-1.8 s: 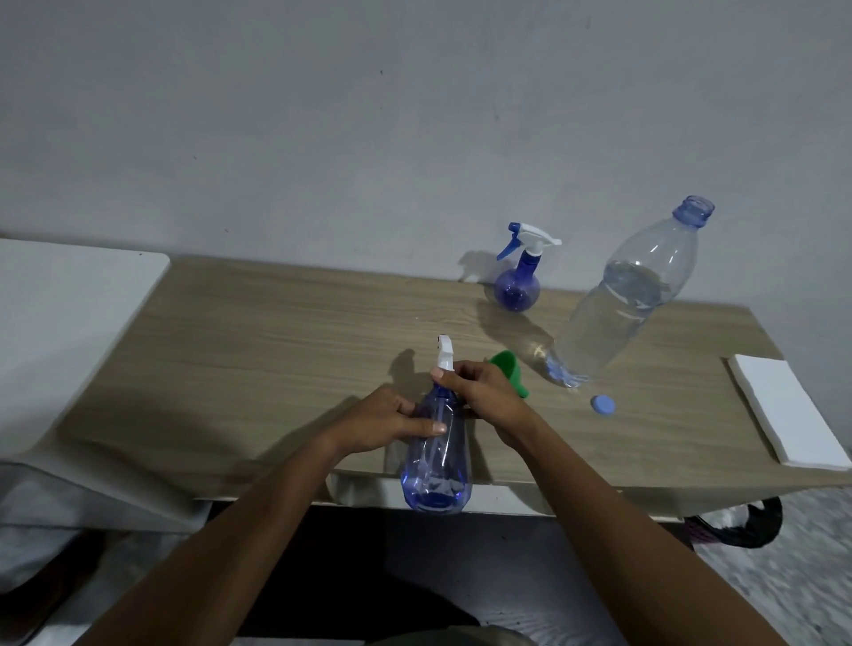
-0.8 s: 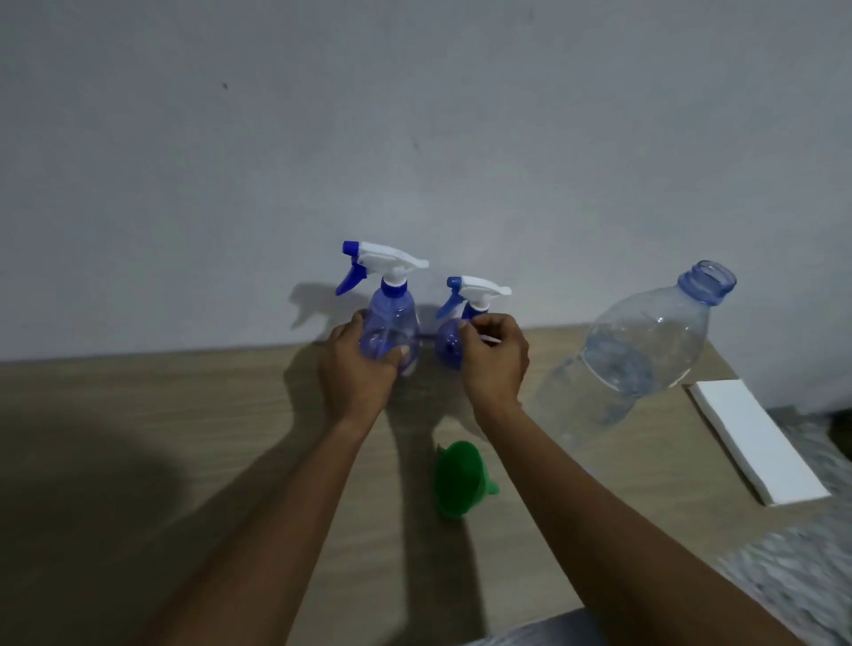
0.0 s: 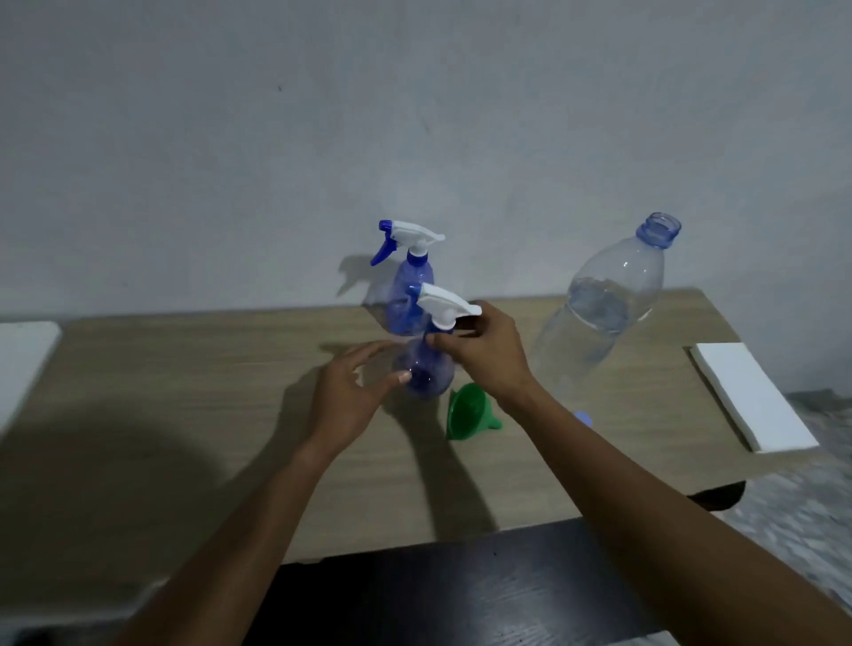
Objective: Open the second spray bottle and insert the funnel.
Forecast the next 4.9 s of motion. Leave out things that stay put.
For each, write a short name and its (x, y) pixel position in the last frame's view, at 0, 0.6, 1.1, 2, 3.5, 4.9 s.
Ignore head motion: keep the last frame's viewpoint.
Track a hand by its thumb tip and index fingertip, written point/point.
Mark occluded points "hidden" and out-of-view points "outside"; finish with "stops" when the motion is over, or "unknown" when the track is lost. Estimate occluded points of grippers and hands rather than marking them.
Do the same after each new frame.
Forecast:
round blue spray bottle: (426, 366) (395, 465) (400, 473) (398, 470) (404, 461) (422, 460)
white and blue trigger spray head: (443, 304) (392, 420) (396, 429) (394, 419) (408, 289) (422, 377)
left hand: (407, 376)/(397, 344) (383, 474)/(378, 432) (389, 477)/(386, 439) (386, 476)/(386, 437) (396, 470)/(404, 448) (423, 458)/(411, 428)
right hand: (429, 342)/(447, 322) (393, 454)/(407, 431) (406, 462)/(397, 437) (406, 450)/(407, 435) (414, 335)/(416, 307) (471, 446)/(477, 391)

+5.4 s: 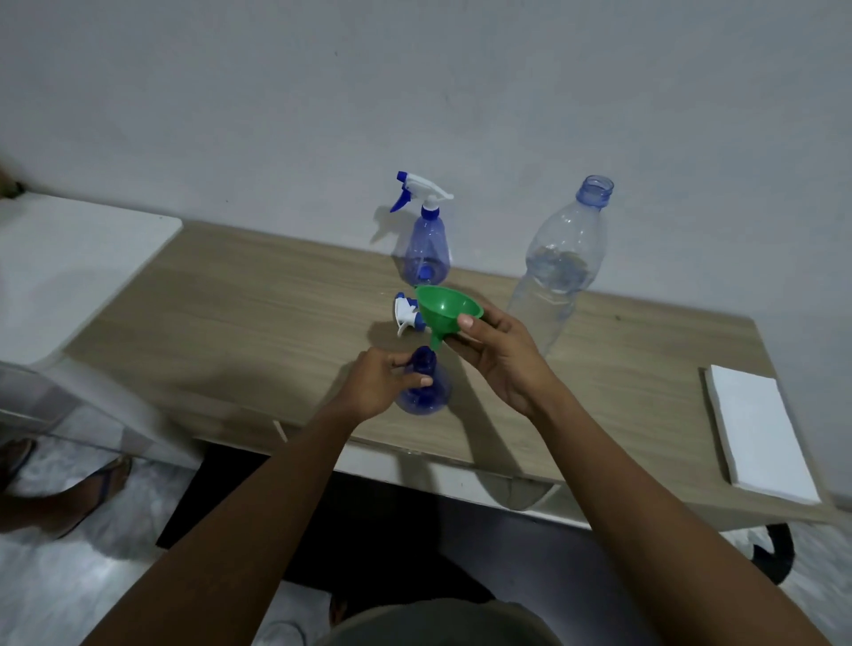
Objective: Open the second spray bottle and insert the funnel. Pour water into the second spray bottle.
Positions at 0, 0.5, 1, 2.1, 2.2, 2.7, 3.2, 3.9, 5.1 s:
round blue spray bottle: (423, 385) (435, 387) (437, 376) stops
green funnel: (446, 312) (439, 335) (438, 327) stops
large clear water bottle: (555, 274) (555, 274) (555, 274) (552, 304) (549, 334) (559, 419) (565, 437) (580, 447) (586, 452)
right hand: (458, 326)/(450, 307) (446, 364)/(445, 326) (531, 303)/(564, 300) (523, 294)/(568, 213) (515, 325)/(543, 241) (517, 400)/(517, 327) (512, 411)/(504, 340) (520, 417)/(511, 352) (519, 421)/(511, 364)

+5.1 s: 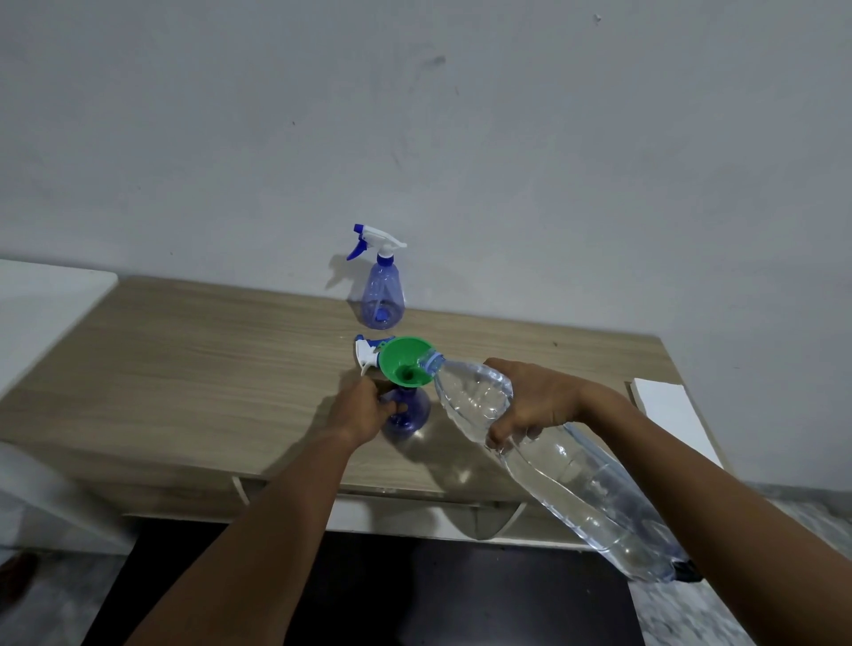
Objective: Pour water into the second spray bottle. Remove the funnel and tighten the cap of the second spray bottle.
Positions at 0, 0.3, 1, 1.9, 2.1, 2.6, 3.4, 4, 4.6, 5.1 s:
round blue spray bottle: (406, 410) (406, 410) (407, 411) (408, 413) (407, 424) (401, 446) (371, 412) (347, 399) (338, 397) (335, 399)
white and blue trigger spray head: (366, 352) (366, 352) (366, 352) (366, 352) (366, 352) (366, 352) (366, 352) (367, 349) (358, 280) (358, 283)
green funnel: (406, 362) (406, 362) (406, 362) (406, 362) (406, 362) (408, 391) (443, 401) (421, 393) stops
large clear water bottle: (549, 464) (549, 463) (537, 448) (512, 317) stops
left hand: (398, 408)/(403, 391) (399, 407)/(404, 389) (400, 410)/(403, 392) (410, 412)/(404, 409) (408, 422)/(406, 411) (393, 445)/(400, 432) (372, 411)/(370, 387) (341, 400)/(342, 380) stops
right hand: (491, 442)/(476, 391) (491, 443)/(478, 392) (488, 430)/(472, 370) (483, 316)/(544, 274) (472, 361)/(512, 341) (406, 431)/(415, 383) (436, 422)/(456, 388) (371, 360)/(377, 347) (350, 309)/(357, 290) (339, 320)/(340, 299)

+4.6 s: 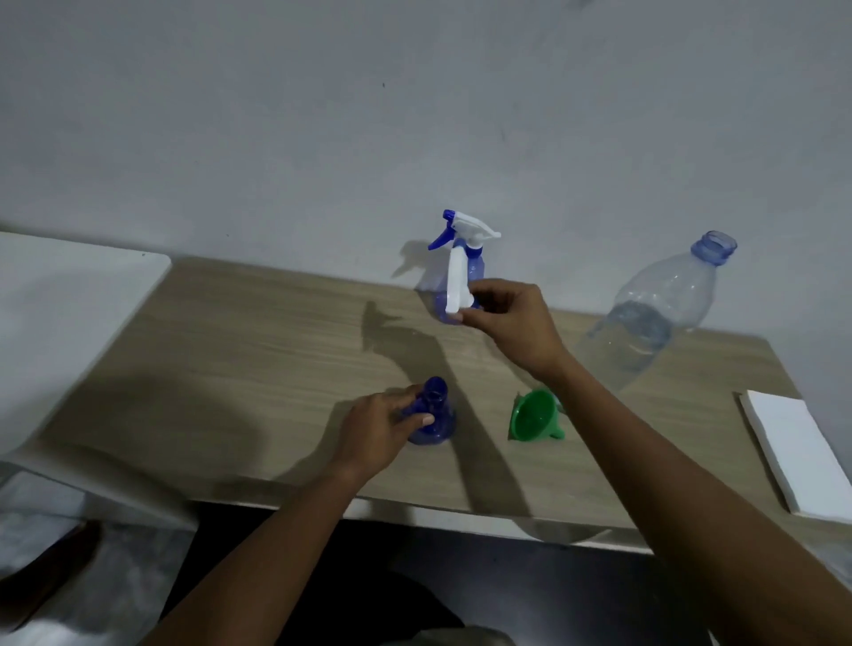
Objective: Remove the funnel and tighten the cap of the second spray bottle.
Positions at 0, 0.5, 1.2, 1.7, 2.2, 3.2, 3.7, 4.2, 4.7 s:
white and blue trigger spray head: (458, 282) (477, 297) (442, 362) (444, 370) (438, 368) (444, 369) (445, 367) stops
left hand: (435, 415)/(429, 393) (433, 419)/(432, 392) (427, 416)/(432, 398) (428, 417)/(433, 391) (425, 418)/(427, 401) (430, 419)/(433, 387) (426, 420)/(428, 393) (422, 426)/(431, 410) (425, 423)/(433, 398)
right hand: (453, 318)/(458, 294) (457, 341)/(459, 315) (438, 393)/(433, 367) (440, 398)/(433, 371) (431, 402)/(432, 385) (435, 406)/(440, 356) (427, 405)/(451, 363) (428, 410)/(456, 369) (443, 402)/(462, 343)

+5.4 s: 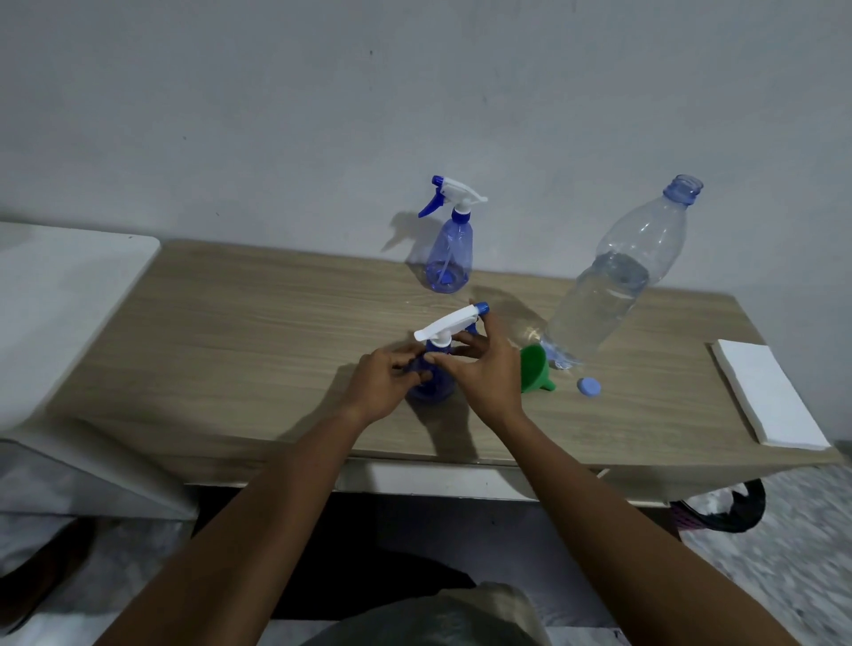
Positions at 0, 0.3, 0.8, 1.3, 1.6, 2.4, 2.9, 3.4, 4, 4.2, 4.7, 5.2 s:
round blue spray bottle: (431, 377) (433, 377) (432, 376) (431, 376) (430, 376) (433, 380) (443, 432) (428, 460) (429, 460) (426, 459) (426, 452) (454, 352)
white and blue trigger spray head: (449, 325) (449, 325) (448, 324) (447, 323) (444, 324) (449, 327) (459, 346) (432, 369) (434, 368) (431, 366) (431, 359) (482, 271)
left hand: (425, 377)/(430, 358) (425, 376)/(429, 356) (425, 377)/(429, 352) (426, 375)/(428, 349) (427, 376)/(425, 349) (424, 382)/(430, 358) (442, 426)/(444, 407) (429, 439)/(428, 436) (429, 439)/(427, 437) (426, 437)/(426, 434) (426, 430)/(425, 428) (450, 365)/(446, 335)
right hand: (429, 355)/(462, 312) (446, 357)/(463, 304) (445, 358)/(468, 305) (435, 358)/(448, 323) (438, 357)/(444, 321) (440, 365)/(457, 311) (432, 375)/(436, 358) (407, 390)/(417, 392) (407, 392)/(423, 393) (404, 390)/(419, 390) (407, 382)/(417, 383) (467, 305)/(473, 289)

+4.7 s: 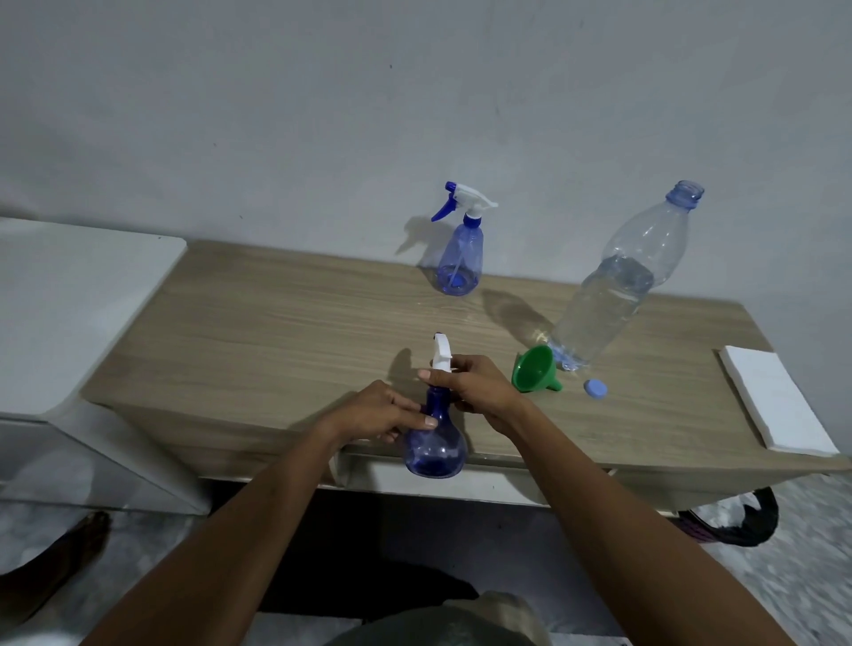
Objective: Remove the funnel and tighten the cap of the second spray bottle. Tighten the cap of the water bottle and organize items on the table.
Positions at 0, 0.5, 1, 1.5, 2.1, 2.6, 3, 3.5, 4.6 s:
round blue spray bottle: (435, 444) (464, 348) (493, 307) (505, 275) (505, 272) (505, 272) (505, 272) hidden hidden
white and blue trigger spray head: (442, 353) (492, 271) (516, 258) (516, 234) (517, 225) stops
small blue bottle cap: (595, 388) (595, 388) (595, 388) (595, 388) (595, 388) (595, 387) (607, 381) (692, 185) (675, 192)
left hand: (436, 421)/(435, 421) (460, 360)/(456, 333) (494, 324)/(493, 294) (498, 307)/(500, 280) (480, 320)/(471, 302) (637, 318)/(580, 271) (654, 299)/(611, 272) (677, 263)/(618, 214) (692, 263)/(624, 215)
right hand: (418, 374)/(427, 376) (477, 303)/(483, 289) (502, 293)/(516, 276) (512, 274)/(519, 264) (517, 286)/(529, 276) (605, 390)/(613, 380) (617, 381)/(611, 379) (718, 191)/(698, 175) (705, 194)/(668, 183)

